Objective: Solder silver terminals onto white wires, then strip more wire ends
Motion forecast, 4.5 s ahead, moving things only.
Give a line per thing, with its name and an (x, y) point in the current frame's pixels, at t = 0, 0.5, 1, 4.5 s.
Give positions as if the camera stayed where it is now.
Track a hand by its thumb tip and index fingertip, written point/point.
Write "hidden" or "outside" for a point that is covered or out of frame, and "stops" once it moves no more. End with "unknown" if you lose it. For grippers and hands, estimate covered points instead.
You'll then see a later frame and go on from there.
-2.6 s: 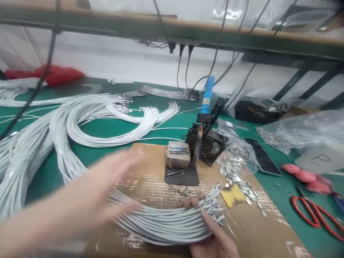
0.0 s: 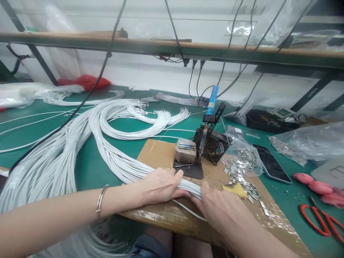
bundle of white wires: (129, 171) (129, 167) (129, 167) (144, 152)
left hand: (188, 194)/(177, 180) (189, 185)/(178, 176) (190, 187)/(178, 175) (179, 161)/(176, 163)

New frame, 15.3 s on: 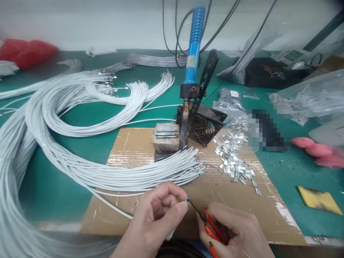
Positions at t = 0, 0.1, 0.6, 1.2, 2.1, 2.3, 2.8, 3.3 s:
red-handled scissors: hidden (211, 227) (289, 216) (212, 230) (214, 230) (214, 231) (217, 228) (211, 217)
left hand: (194, 198)/(187, 207) (194, 198)/(186, 206) (189, 205)/(185, 216) (192, 200)/(187, 210) (200, 208)/(189, 213) (199, 210)/(189, 214) (201, 210)/(192, 216) (201, 215)/(188, 225)

